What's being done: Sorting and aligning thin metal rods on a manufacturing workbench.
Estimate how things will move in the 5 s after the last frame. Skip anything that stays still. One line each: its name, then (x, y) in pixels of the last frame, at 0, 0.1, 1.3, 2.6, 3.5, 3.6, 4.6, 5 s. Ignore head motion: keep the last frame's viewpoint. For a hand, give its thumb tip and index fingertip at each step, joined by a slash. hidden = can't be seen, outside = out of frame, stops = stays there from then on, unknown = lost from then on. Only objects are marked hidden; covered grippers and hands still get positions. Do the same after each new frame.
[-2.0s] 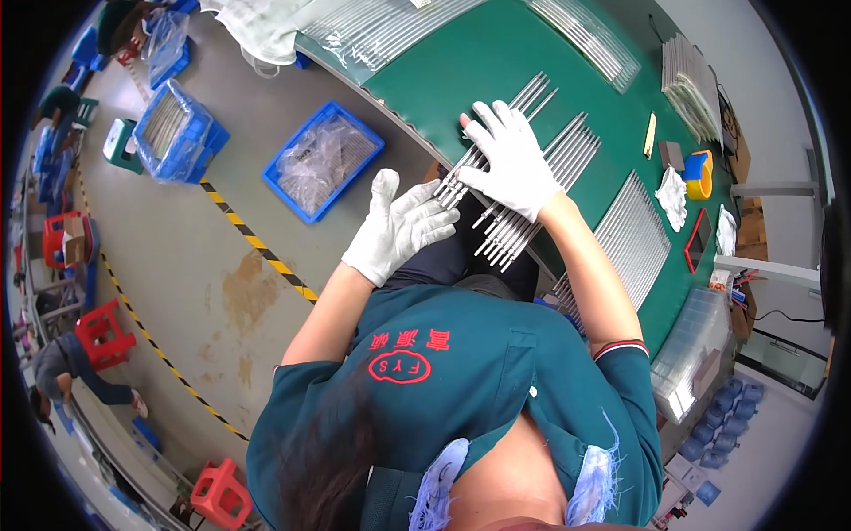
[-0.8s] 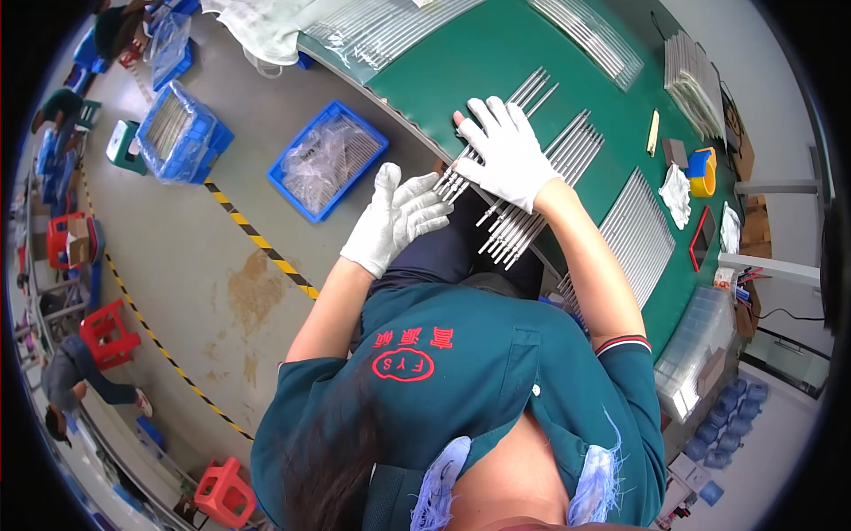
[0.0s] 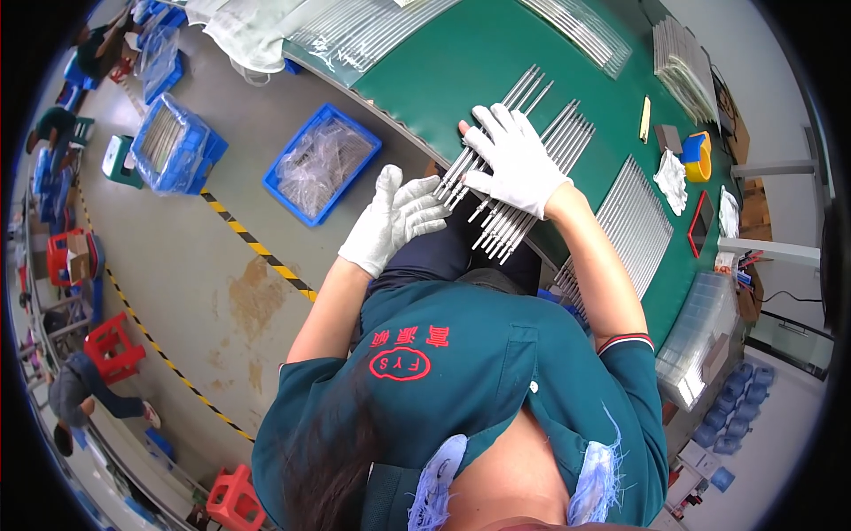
small bunch of thin metal rods: (492, 135) (493, 136) (517, 128) (559, 178) hidden hidden hidden hidden
row of thin metal rods: (536, 179) (536, 179) (536, 179) (590, 207) hidden hidden hidden hidden
left hand: (384, 164)/(435, 184) (396, 162)/(439, 183) (503, 178)/(513, 137) (537, 285)/(566, 234) (332, 78)/(337, 69) (314, 70)/(315, 61) (346, 37)/(334, 30) (330, 45)/(318, 38)
right hand: (464, 176)/(466, 123) (465, 177)/(467, 123) (537, 83)/(525, 84) (570, 223)/(586, 187) (563, 120)/(575, 99) (550, 123)/(562, 97) (486, 140)/(495, 104) (476, 139)/(485, 104)

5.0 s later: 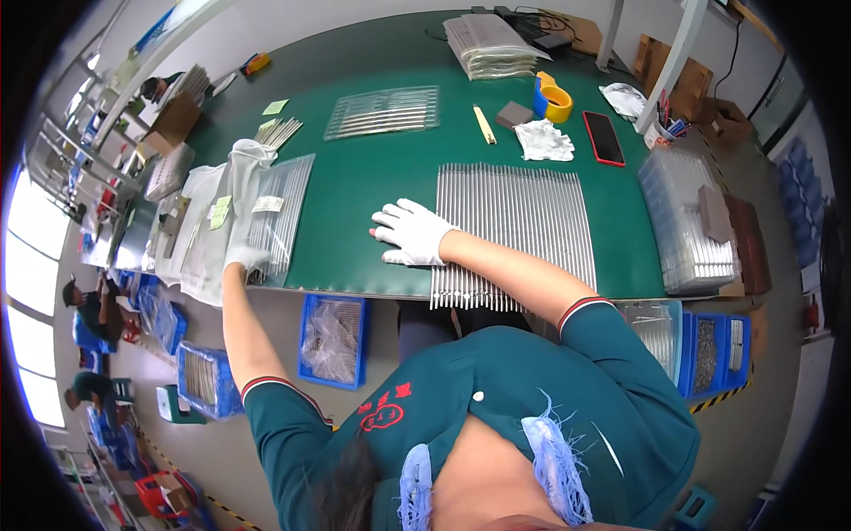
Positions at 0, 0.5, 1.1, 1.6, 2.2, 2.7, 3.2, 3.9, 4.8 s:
large bundle of thin metal rods: hidden hidden (264, 234) (261, 261) (274, 321) (356, 241) (368, 245) (376, 244) (373, 260)
left hand: (265, 259)/(255, 257) (254, 265)/(246, 260) (259, 268)/(254, 270) (262, 286)/(269, 284) (316, 374)/(307, 352) (363, 279)/(353, 265) (350, 307)/(336, 275) (381, 329)/(374, 280) (321, 331)/(337, 323)
right hand: (384, 259)/(373, 230) (382, 259)/(372, 230) (386, 257)/(376, 229) (386, 254)/(377, 227) (385, 255)/(370, 224) (357, 270)/(339, 251) (383, 280)/(358, 250) (371, 196)/(358, 178) (372, 280)/(348, 254)

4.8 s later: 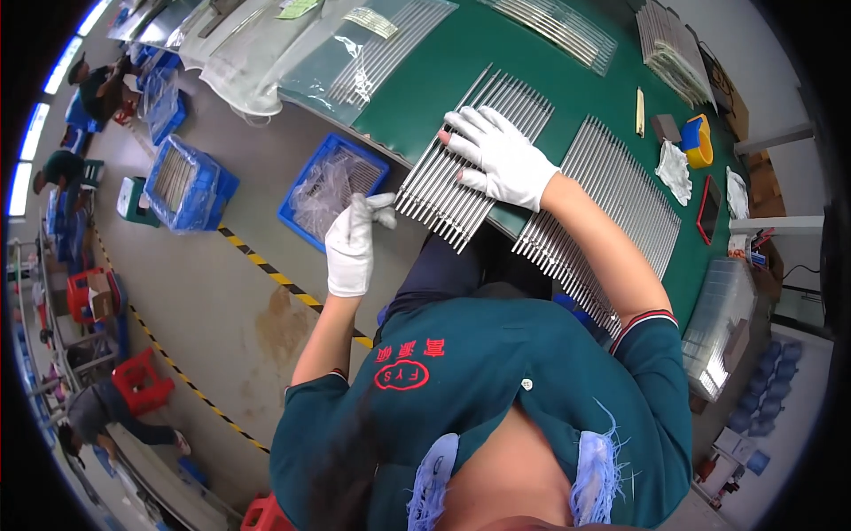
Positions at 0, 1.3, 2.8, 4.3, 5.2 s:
left hand: (368, 203)/(388, 201) (409, 221)/(449, 252) (428, 236)/(446, 257) (390, 224)/(461, 237) (386, 220)/(446, 229)

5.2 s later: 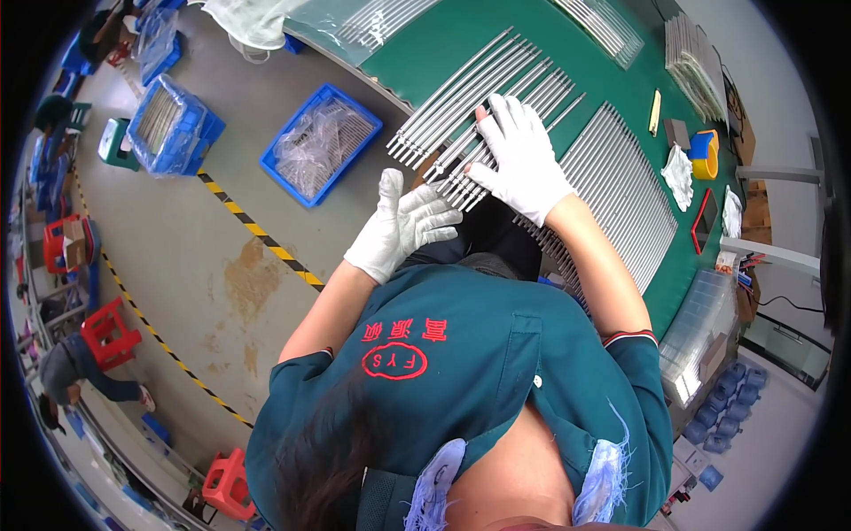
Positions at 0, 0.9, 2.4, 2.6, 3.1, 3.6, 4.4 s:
left hand: (380, 168)/(440, 189) (445, 201)/(453, 214) (362, 160)/(432, 178) (364, 160)/(433, 177) (388, 156)/(431, 176) (414, 166)/(433, 180) (432, 172)/(448, 194)
right hand: (467, 166)/(483, 108) (485, 177)/(469, 160) (445, 135)/(460, 79) (458, 147)/(470, 92) (454, 143)/(468, 89) (461, 149)/(473, 94) (483, 146)/(458, 124)

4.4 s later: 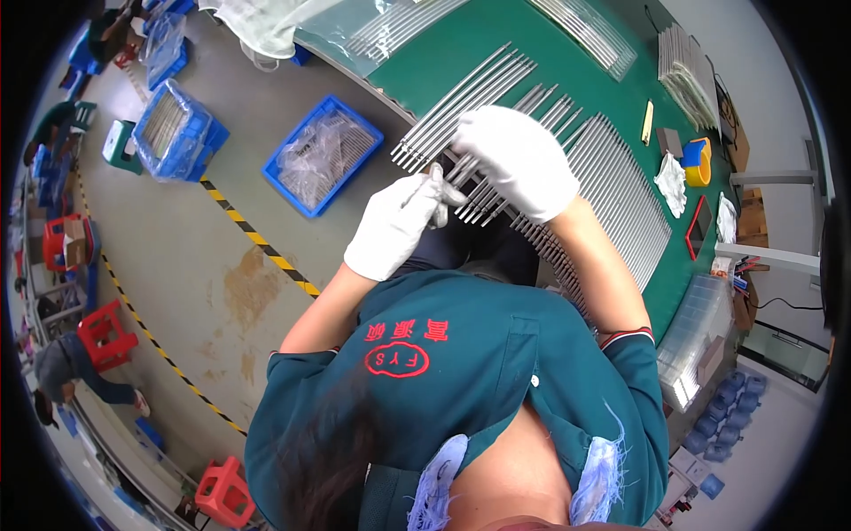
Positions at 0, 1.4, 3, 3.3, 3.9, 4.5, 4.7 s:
thin metal rod: hidden hidden (469, 117) (618, 53) (506, 127) (491, 130) (491, 130)
left hand: (433, 179)/(448, 200) (407, 170)/(433, 179) (428, 177)/(439, 184) (432, 192)/(441, 189) (433, 194)/(441, 172) (431, 196)/(435, 172) (405, 186)/(409, 167)
right hand: (481, 155)/(458, 134) (435, 137)/(446, 80) (456, 183)/(451, 168) (658, 44)/(653, 33) (560, 70)/(556, 77) (449, 117)/(456, 74) (423, 123)/(421, 81)

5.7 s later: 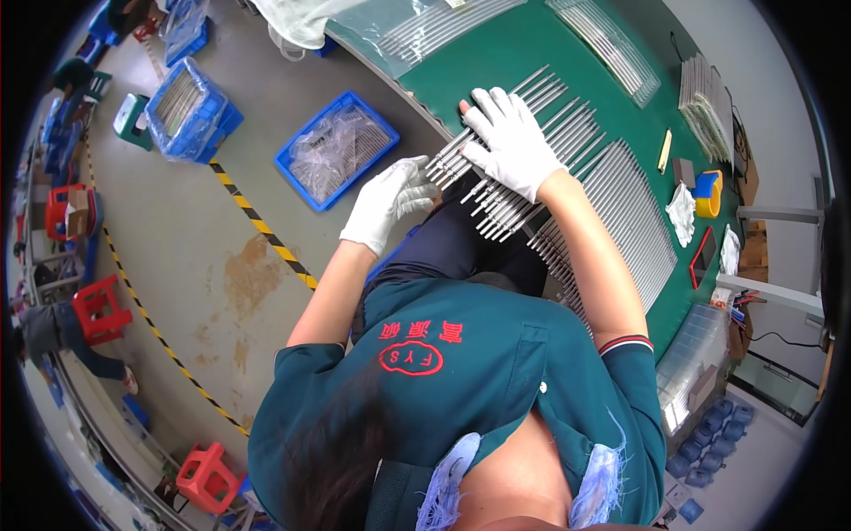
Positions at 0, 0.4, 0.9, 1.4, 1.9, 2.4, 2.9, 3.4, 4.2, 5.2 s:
thin metal rod: hidden hidden hidden hidden (481, 120) (478, 119) (477, 118) (477, 115) (481, 110) (498, 138)
thin metal rod: hidden hidden hidden hidden hidden hidden hidden (499, 130) (539, 134) hidden
left hand: (407, 164)/(424, 160) (406, 156)/(422, 164) (402, 149)/(418, 169) (432, 155)/(423, 172) (392, 143)/(408, 159) (404, 143)/(424, 161) (432, 170)/(435, 177) (386, 147)/(409, 162) (408, 149)/(425, 153) (419, 158)/(436, 163)
right hand: (464, 145)/(467, 103) (457, 136)/(458, 97) (452, 132)/(455, 91) (460, 139)/(461, 104) (461, 155)/(458, 143) (458, 162)/(450, 142) (454, 157)/(451, 142) (480, 131)/(470, 116) (578, 88)/(586, 96) (494, 161)/(494, 120)

